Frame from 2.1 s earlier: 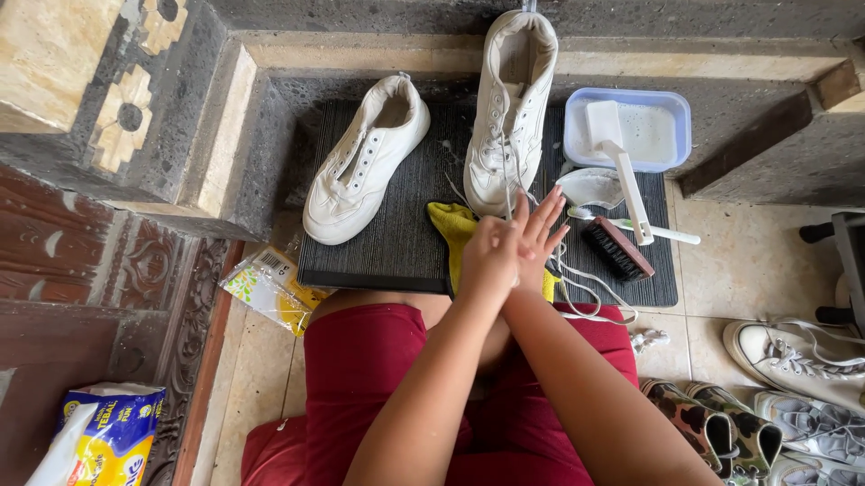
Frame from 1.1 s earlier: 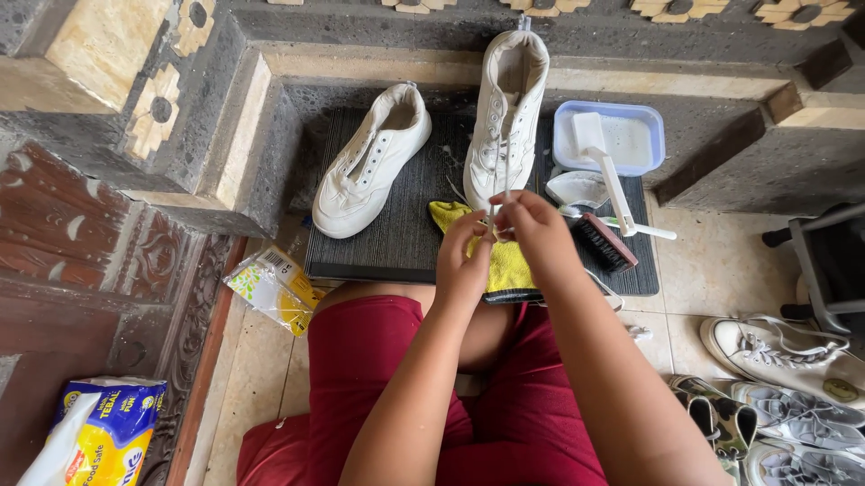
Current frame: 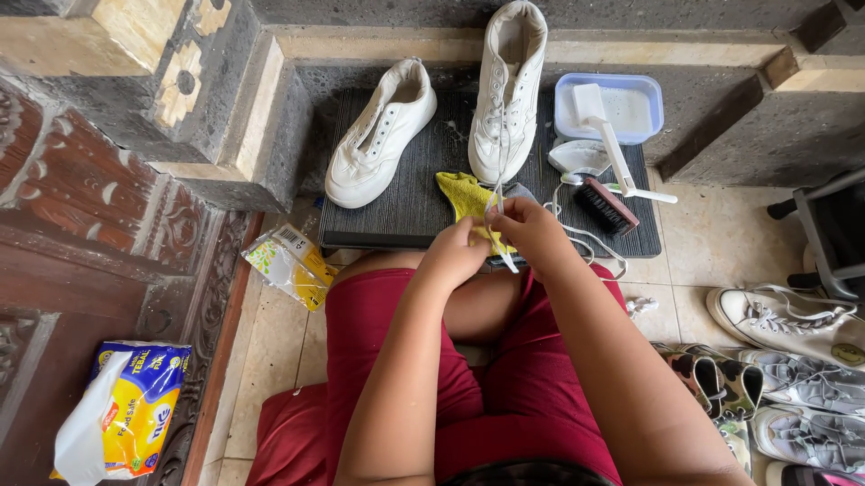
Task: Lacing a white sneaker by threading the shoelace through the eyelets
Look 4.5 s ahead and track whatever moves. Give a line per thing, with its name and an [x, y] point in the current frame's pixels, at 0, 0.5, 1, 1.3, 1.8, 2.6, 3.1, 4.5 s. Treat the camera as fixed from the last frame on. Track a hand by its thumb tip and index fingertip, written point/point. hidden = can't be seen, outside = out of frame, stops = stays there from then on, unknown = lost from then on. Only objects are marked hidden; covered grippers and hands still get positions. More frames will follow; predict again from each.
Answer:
white shoelace: [500, 196] [493, 139] [488, 146] [496, 147] [508, 159] [520, 154] [506, 150] [507, 137]
left hand: [485, 246]/[485, 239] [427, 202]/[425, 199] [466, 201]/[457, 186] [498, 207]/[500, 183] [518, 185]/[517, 195] [517, 166]/[517, 171] [524, 168]/[514, 178] [515, 172]/[516, 178]
right hand: [491, 217]/[493, 209] [540, 192]/[540, 192] [515, 192]/[515, 182] [533, 172]/[523, 164] [544, 171]/[531, 169] [554, 162]/[547, 135] [550, 108]/[547, 89] [531, 93]/[544, 78]

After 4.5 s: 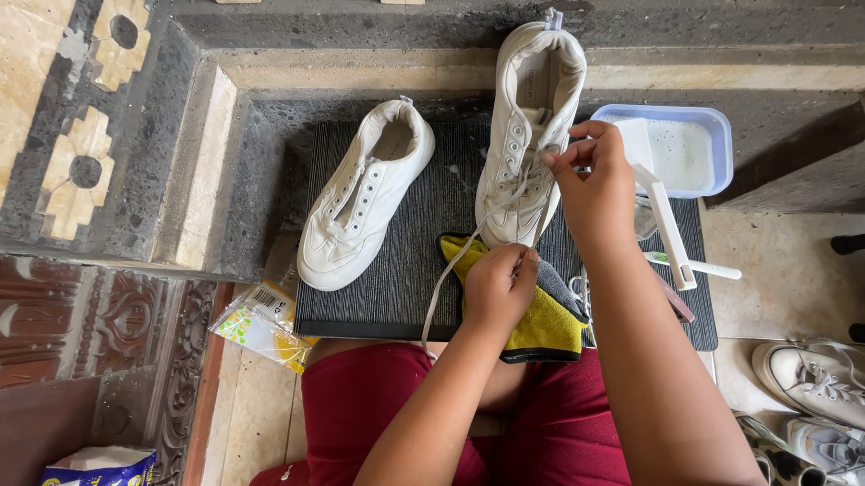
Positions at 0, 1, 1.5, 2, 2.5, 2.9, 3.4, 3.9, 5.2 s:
white shoelace: [520, 209] [520, 210] [519, 209] [509, 200] [515, 194] [500, 202] [506, 201] [509, 198] [513, 193]
left hand: [531, 252]/[532, 258] [530, 253]/[532, 261] [519, 252]/[516, 234] [520, 255]/[516, 243] [515, 252]/[511, 232] [516, 254]/[512, 232] [517, 255]/[513, 231] [517, 254]/[514, 231] [518, 249]/[508, 227]
right hand: [553, 156]/[573, 137] [557, 160]/[553, 137] [553, 167]/[545, 160] [548, 178]/[539, 182] [549, 189]/[541, 172] [533, 174]/[532, 151] [551, 174]/[552, 165] [549, 173]/[551, 166] [513, 224]/[515, 220]

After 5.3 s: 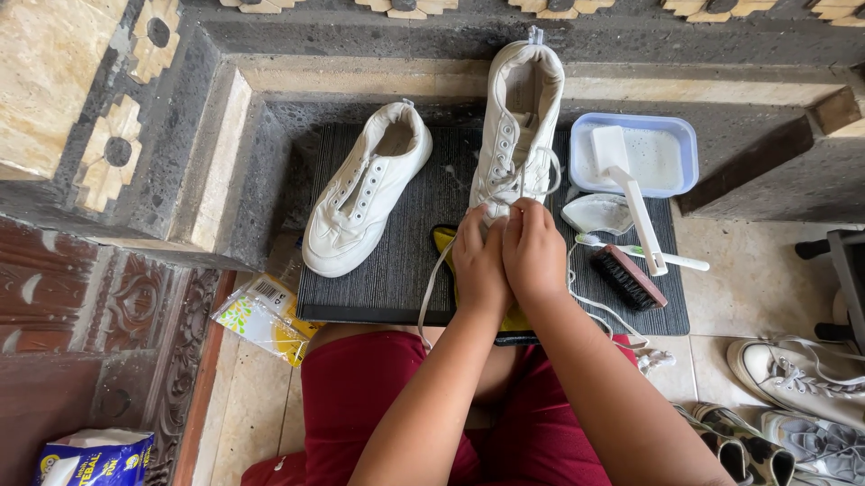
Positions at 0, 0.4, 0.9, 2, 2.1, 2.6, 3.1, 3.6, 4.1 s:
white shoelace: [510, 186] [507, 188] [504, 189] [511, 201] [510, 202] [511, 202] [509, 204] [503, 204] [501, 204]
left hand: [511, 238]/[501, 218] [509, 232]/[503, 221] [482, 231]/[488, 214] [489, 250]/[488, 261] [491, 253]/[490, 262] [494, 258]/[499, 262] [497, 248]/[497, 249] [498, 244]/[492, 249] [492, 238]/[491, 238]
right hand: [510, 214]/[517, 207] [515, 218]/[520, 207] [501, 251]/[502, 248] [515, 251]/[508, 235] [515, 249]/[508, 236] [516, 244]/[515, 243] [506, 253]/[506, 252] [494, 259]/[496, 257] [492, 259]/[493, 258]

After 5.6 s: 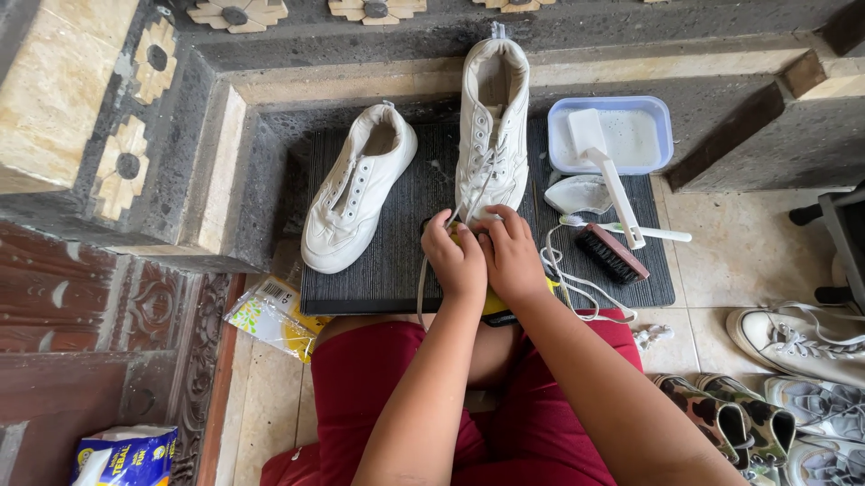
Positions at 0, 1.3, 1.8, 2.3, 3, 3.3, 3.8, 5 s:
white shoelace: [476, 192] [476, 169] [476, 212] [471, 213] [468, 213] [473, 199] [477, 178] [489, 153]
left hand: [458, 226]/[448, 214] [447, 172]/[465, 159] [453, 239]/[450, 239] [459, 258]/[456, 257] [437, 228]/[416, 212] [451, 216]/[451, 208] [459, 158]/[461, 156] [473, 143]/[472, 139]
right hand: [482, 234]/[481, 230] [459, 261]/[471, 247] [485, 239]/[479, 237] [492, 242]/[487, 239] [468, 257]/[475, 251] [469, 259]/[473, 240] [483, 179]/[491, 145] [506, 172]/[497, 138]

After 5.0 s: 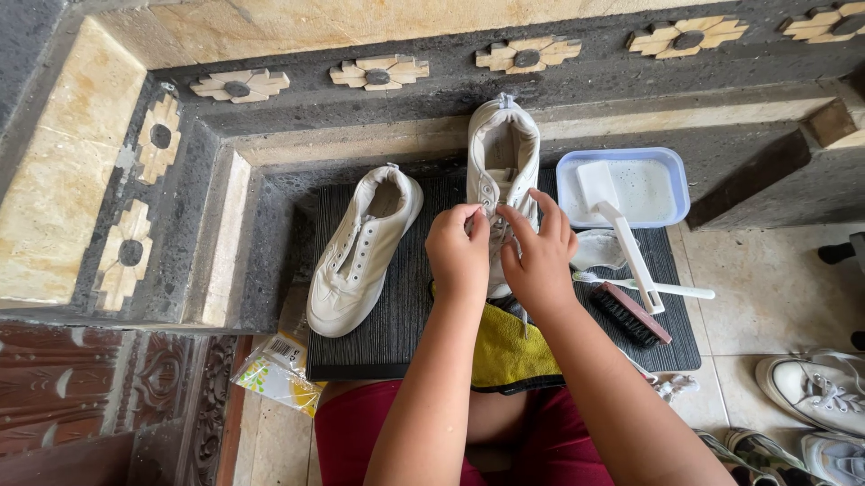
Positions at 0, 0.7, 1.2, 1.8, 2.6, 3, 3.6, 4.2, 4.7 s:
white shoelace: [495, 223] [493, 226] [494, 241] [493, 244] [491, 253] [491, 260] [485, 242] [487, 247] [489, 253]
left hand: [477, 212]/[477, 208] [478, 211]/[477, 201] [480, 216]/[470, 204] [494, 277]/[491, 268] [492, 293]/[492, 292] [509, 305]/[500, 309] [507, 310]/[507, 307] [499, 312]/[507, 288] [497, 311]/[510, 291]
right hand: [513, 243]/[503, 209] [511, 213]/[500, 197] [504, 215]/[506, 209] [506, 276]/[509, 270] [515, 306]/[510, 300] [513, 305]/[507, 284] [518, 306]/[511, 291] [514, 317]/[511, 322] [521, 322]/[514, 333]

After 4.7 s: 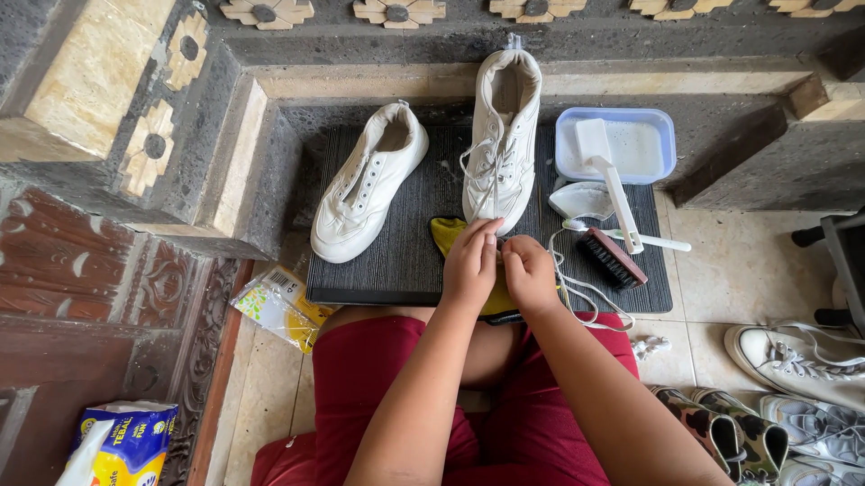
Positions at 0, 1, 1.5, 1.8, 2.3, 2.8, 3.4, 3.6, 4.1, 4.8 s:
white shoelace: [487, 182] [492, 193] [492, 193] [491, 194] [490, 195] [487, 191] [492, 212] stops
left hand: [489, 234]/[503, 217] [492, 242]/[492, 239] [492, 239]/[509, 216] [488, 237]/[508, 223] [489, 239]/[503, 232] [479, 232]/[470, 208] [478, 224]/[471, 214] [478, 223]/[472, 216] [479, 222]/[471, 217] [471, 217]/[471, 215]
right hand: [511, 251]/[503, 262] [514, 236]/[503, 248] [506, 246]/[502, 266] [510, 244]/[505, 257] [511, 239]/[497, 217] [507, 216]/[508, 214] [510, 169]/[513, 178] [521, 173]/[517, 183] [531, 171]/[529, 170] [517, 167]/[510, 178]

